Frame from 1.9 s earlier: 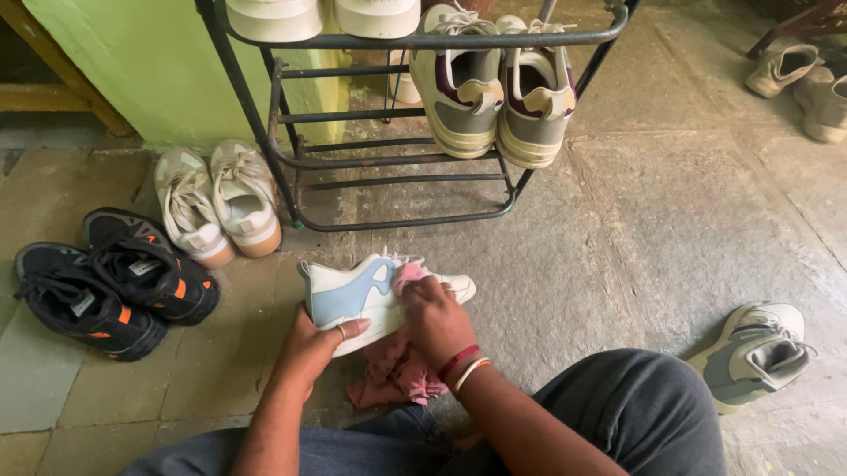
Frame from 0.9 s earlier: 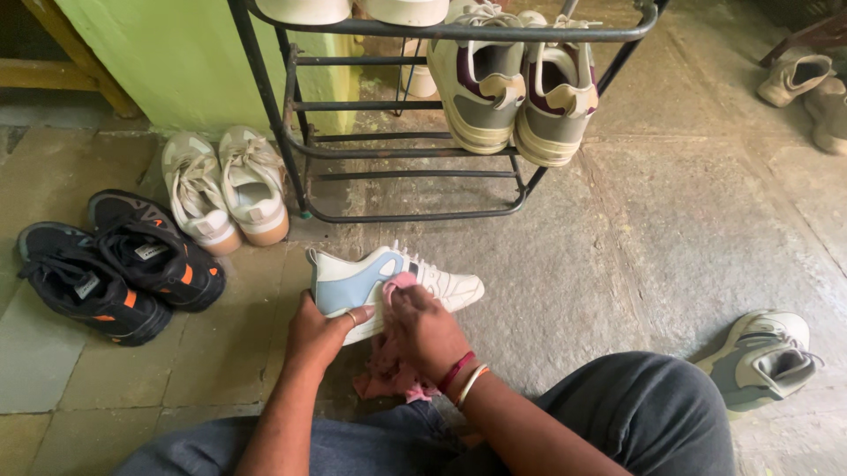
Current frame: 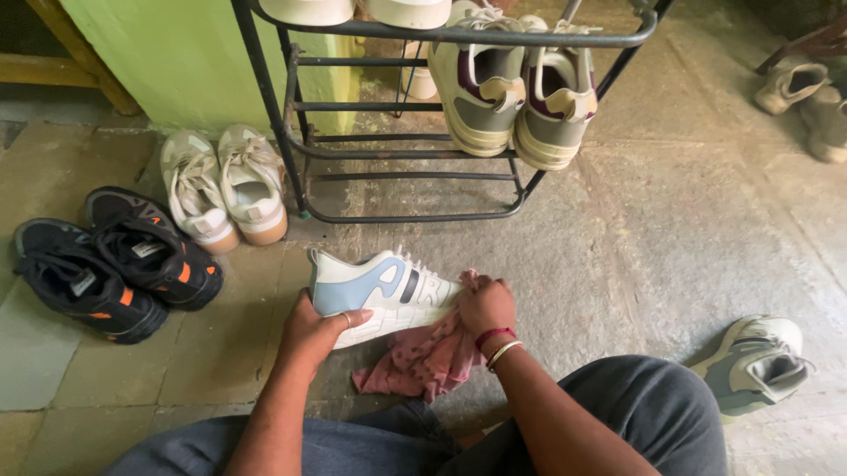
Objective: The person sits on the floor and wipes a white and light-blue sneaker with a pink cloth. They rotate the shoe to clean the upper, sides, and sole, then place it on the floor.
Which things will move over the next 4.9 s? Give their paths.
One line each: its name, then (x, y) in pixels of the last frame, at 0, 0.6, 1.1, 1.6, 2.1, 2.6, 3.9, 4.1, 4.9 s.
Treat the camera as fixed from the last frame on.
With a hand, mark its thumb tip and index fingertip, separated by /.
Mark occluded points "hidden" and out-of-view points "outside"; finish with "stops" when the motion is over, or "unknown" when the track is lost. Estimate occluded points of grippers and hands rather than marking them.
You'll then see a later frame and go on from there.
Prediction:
white and light-blue sneaker: (386, 294) (381, 294) (399, 273) (381, 292) (414, 278) (389, 295) (386, 298) stops
pink cloth: (425, 354) (397, 359) (387, 369) (406, 356) (384, 372) (408, 360) stops
left hand: (365, 314)/(336, 294) (374, 342)/(334, 291) (379, 336)/(331, 298) (376, 325)/(328, 299) (386, 338)/(353, 289) (390, 337)/(348, 290) (370, 327)/(336, 301) stops
right hand: (467, 282)/(470, 282) (402, 298)/(402, 284) (383, 320)/(369, 291) (421, 288)/(421, 273) (385, 310)/(373, 289) (417, 291)/(402, 273) (423, 293)/(412, 275) stops

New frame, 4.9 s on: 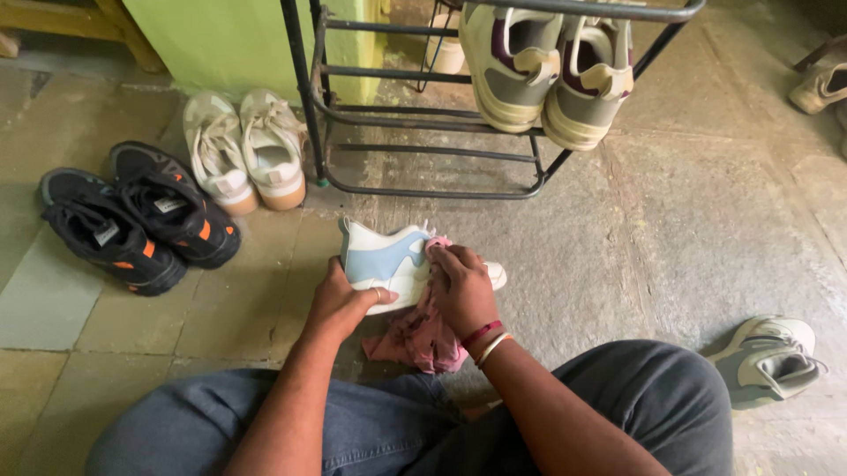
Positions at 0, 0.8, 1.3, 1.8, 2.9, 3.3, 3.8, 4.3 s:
white and light-blue sneaker: (402, 270) (403, 263) (404, 261) (406, 262) (408, 266) (414, 267) (446, 253) (416, 268)
left hand: (391, 294)/(352, 264) (383, 283)/(349, 269) (389, 285)/(349, 266) (394, 289)/(355, 264) (400, 297)/(364, 258) (401, 300)/(365, 256) (404, 307)/(377, 255) (407, 298)/(365, 264)
right hand: (438, 268)/(432, 251) (476, 266)/(466, 259) (439, 274)/(436, 265) (434, 262)/(431, 261) (434, 265)/(422, 244) (453, 252)/(455, 251) (407, 283)/(396, 267) (456, 262)/(451, 249)

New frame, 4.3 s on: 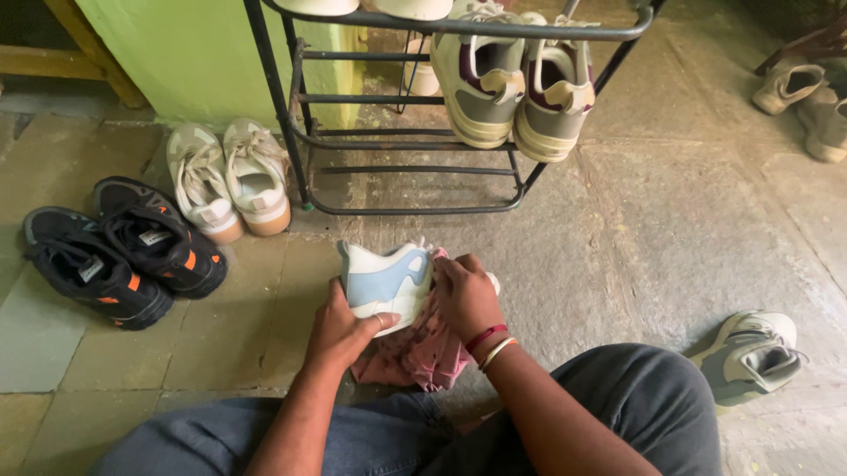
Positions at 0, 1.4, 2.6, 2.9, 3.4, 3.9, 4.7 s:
white and light-blue sneaker: (401, 284) (395, 284) (396, 283) (411, 277) (398, 282) (417, 267) (421, 283)
pink cloth: (418, 348) (420, 349) (414, 351) (389, 364) (410, 353) (385, 335) (410, 350)
left hand: (393, 313)/(351, 282) (381, 313)/(350, 289) (378, 300)/(344, 293) (369, 287)/(335, 293) (364, 283)/(336, 287) (394, 299)/(342, 261) (383, 311)/(377, 253)
right hand: (440, 276)/(435, 264) (455, 281)/(452, 283) (437, 290)/(431, 281) (386, 321)/(379, 311) (439, 284)/(437, 279) (408, 321)/(393, 258) (390, 234)/(395, 223)

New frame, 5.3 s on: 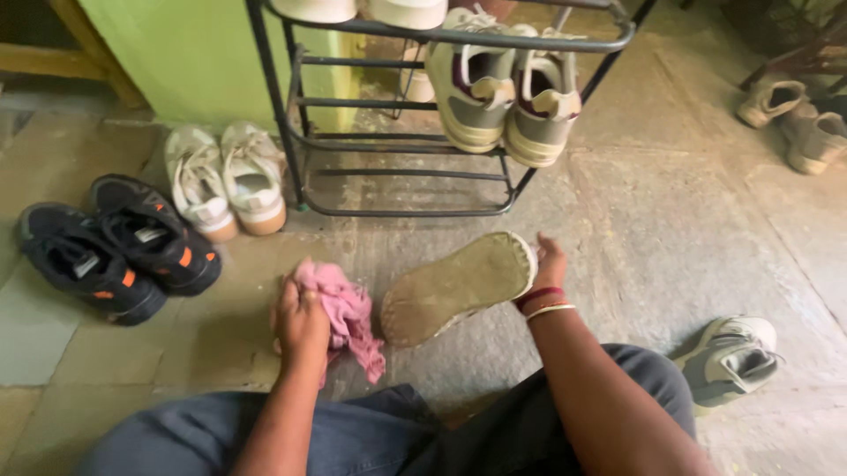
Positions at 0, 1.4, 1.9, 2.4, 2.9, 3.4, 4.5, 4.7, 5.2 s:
white and light-blue sneaker: (457, 284) (451, 289) (414, 308) (443, 291) (400, 303) (442, 287) (504, 290) (490, 288) (468, 289)
pink cloth: (343, 311) (383, 324) (493, 274) (376, 334) (476, 271) (374, 326) (461, 294) (444, 285) (376, 313)
left hand: (308, 280)/(310, 266) (375, 319)/(362, 307) (504, 265)/(477, 235) (367, 313)/(352, 303) (488, 281)/(465, 247) (358, 302)/(351, 295) (455, 274)/(439, 245) (442, 268)/(422, 242) (378, 291)/(359, 276)
right hand: (538, 234)/(513, 238) (523, 251)/(510, 252) (525, 257)/(508, 260) (507, 259)/(499, 262) (525, 251)/(490, 245) (509, 258)/(501, 260) (511, 238)/(507, 246) (508, 231)/(503, 241) (502, 239)/(493, 250)

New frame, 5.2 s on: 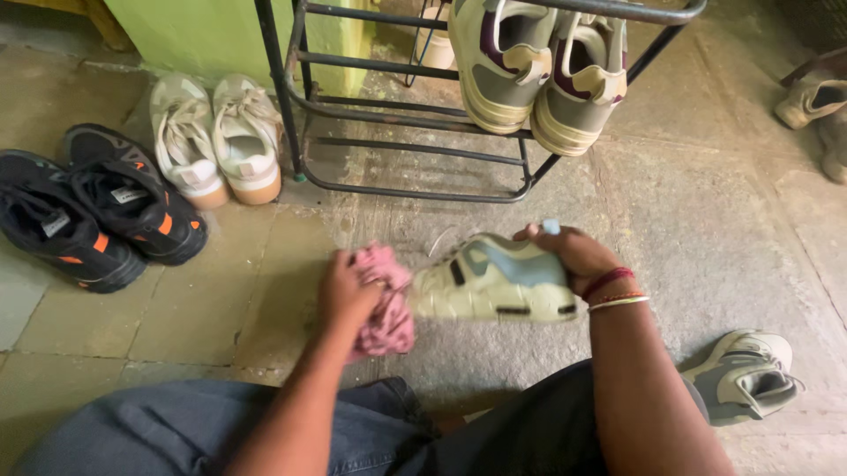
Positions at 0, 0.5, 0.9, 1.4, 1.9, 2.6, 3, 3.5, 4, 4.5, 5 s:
white and light-blue sneaker: (484, 283) (475, 299) (466, 308) (444, 310) (462, 300) (434, 287) (448, 288) (445, 289) (429, 296) (440, 292) (465, 290)
pink cloth: (381, 301) (417, 288) (416, 294) (372, 316) (405, 297) (364, 293) (393, 285) (398, 275) (356, 286) (388, 286) (400, 281)
left hand: (385, 277)/(364, 259) (439, 316)/(428, 282) (424, 317)/(420, 285) (355, 297)/(330, 274) (413, 305)/(400, 268) (351, 278)/(334, 263) (429, 311)/(409, 267) (409, 284)/(384, 244) (338, 250)/(339, 242) (393, 283)/(379, 258) (437, 307)/(424, 271)
right hand: (528, 231)/(516, 241) (499, 248)/(500, 250) (508, 257)/(518, 260) (506, 258)/(518, 265) (495, 263)/(530, 257) (451, 307)/(480, 265) (449, 308)/(482, 266) (448, 314)/(475, 269) (447, 325)/(452, 283) (449, 321)/(495, 263) (453, 326)/(502, 265)

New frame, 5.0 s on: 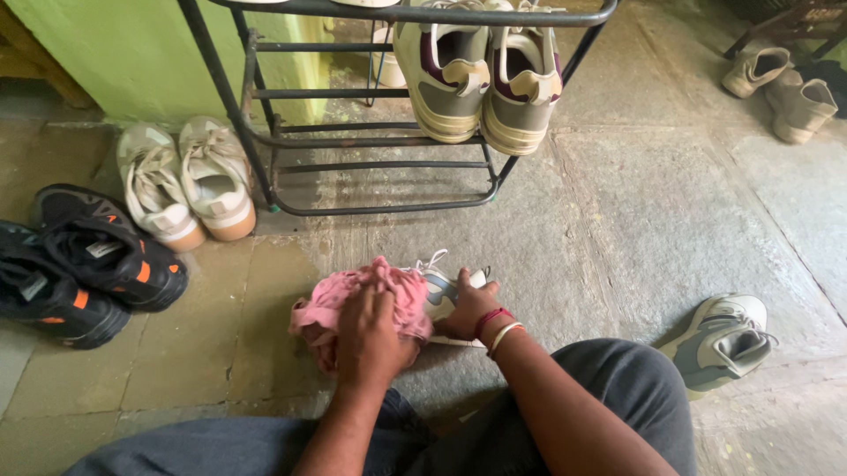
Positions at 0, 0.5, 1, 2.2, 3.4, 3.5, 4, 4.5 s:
white and light-blue sneaker: (438, 297) (405, 296) (430, 289) (402, 297) (403, 298) (400, 307) (385, 292) (417, 297)
pink cloth: (367, 299) (334, 311) (360, 295) (318, 305) (327, 311) (319, 314) (299, 284) (371, 276)
left hand: (407, 319)/(388, 286) (320, 288)/(307, 278) (399, 308)/(368, 271) (291, 280)/(313, 278) (307, 288)/(303, 277) (302, 289)/(299, 278) (286, 281)/(279, 266) (395, 292)/(372, 271)
right hand: (430, 335)/(472, 267) (443, 328)/(469, 256) (442, 322)/(475, 261) (443, 324)/(476, 260) (448, 292)/(450, 272) (449, 289)/(461, 268) (443, 269)/(459, 273) (435, 291)/(461, 279)

